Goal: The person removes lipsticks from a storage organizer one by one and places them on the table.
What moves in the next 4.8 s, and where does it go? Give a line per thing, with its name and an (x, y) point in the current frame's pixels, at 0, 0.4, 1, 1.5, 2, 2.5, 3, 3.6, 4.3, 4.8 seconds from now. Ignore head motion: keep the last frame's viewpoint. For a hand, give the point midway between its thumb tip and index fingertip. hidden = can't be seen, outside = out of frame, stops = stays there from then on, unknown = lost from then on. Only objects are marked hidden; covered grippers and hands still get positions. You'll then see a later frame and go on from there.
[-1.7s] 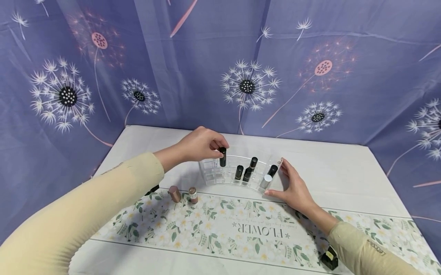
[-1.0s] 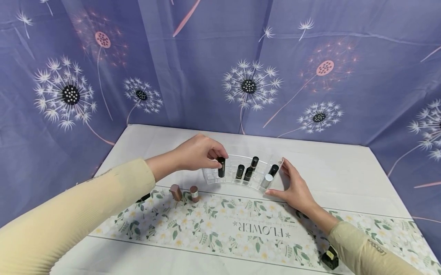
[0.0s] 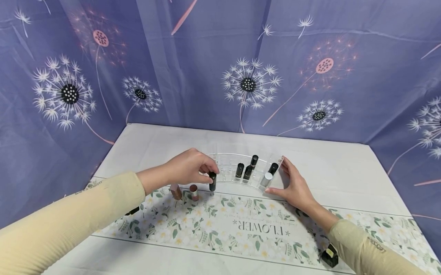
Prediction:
black lipstick tube: (212, 181) (212, 186) (212, 190) stops
left hand: (217, 180) (217, 184) (218, 188) (217, 192) (216, 192) (219, 188) (224, 177) (233, 166) (239, 165) (242, 166)

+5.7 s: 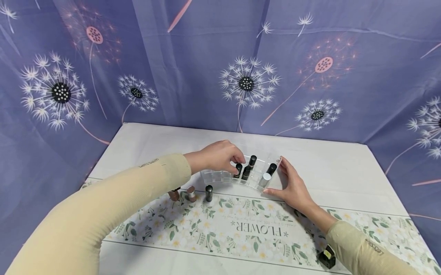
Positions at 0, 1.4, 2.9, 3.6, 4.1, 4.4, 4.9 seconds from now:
black lipstick with gold band: (238, 171) (236, 170) (230, 181) (227, 194) stops
left hand: (243, 169) (241, 167) (236, 179) (234, 194) stops

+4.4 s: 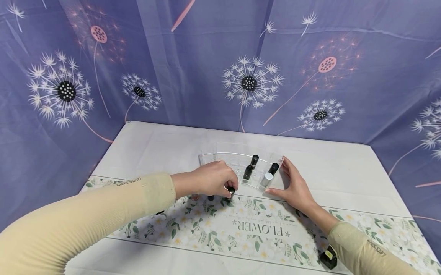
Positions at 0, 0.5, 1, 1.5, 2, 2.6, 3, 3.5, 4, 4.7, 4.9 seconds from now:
left hand: (236, 195) (235, 195) (237, 188) (230, 167) (216, 149) (206, 147) (206, 151) (205, 158) (207, 160) (208, 163) (209, 163)

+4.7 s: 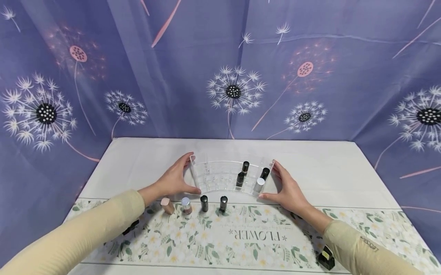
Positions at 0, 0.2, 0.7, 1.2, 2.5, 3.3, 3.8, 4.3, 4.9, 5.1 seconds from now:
right hand: (270, 178) (270, 178) (269, 179) (271, 178) (257, 161) (246, 161) (246, 164) (245, 164) (246, 161) (246, 158)

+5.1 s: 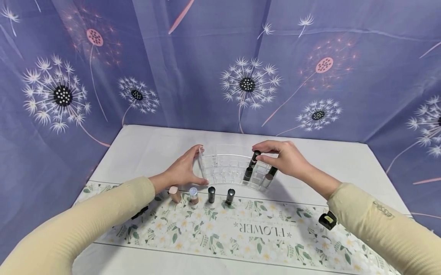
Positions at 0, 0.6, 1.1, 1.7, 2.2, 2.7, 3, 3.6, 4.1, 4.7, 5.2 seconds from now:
black lipstick with gold band: (254, 160) (257, 160) (259, 169) (256, 182) (249, 191) (246, 196) stops
right hand: (257, 153) (261, 154) (264, 163) (260, 176) (252, 186) (248, 192) (247, 193) (247, 193) (249, 194) (252, 186) (254, 172)

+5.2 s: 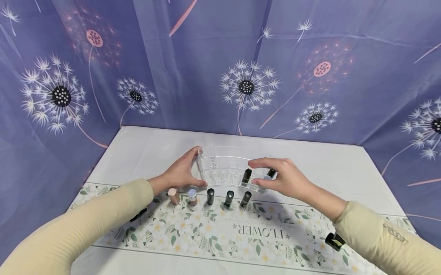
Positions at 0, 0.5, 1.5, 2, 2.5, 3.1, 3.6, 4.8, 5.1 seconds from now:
glossy black lipstick tube: (247, 176) (247, 176) (247, 176) (247, 176) (247, 175) (248, 172) (253, 174) (265, 195) (264, 198)
right hand: (254, 174) (252, 168) (247, 170) (248, 172) (249, 171) (251, 167) (256, 168) (269, 190) (267, 194)

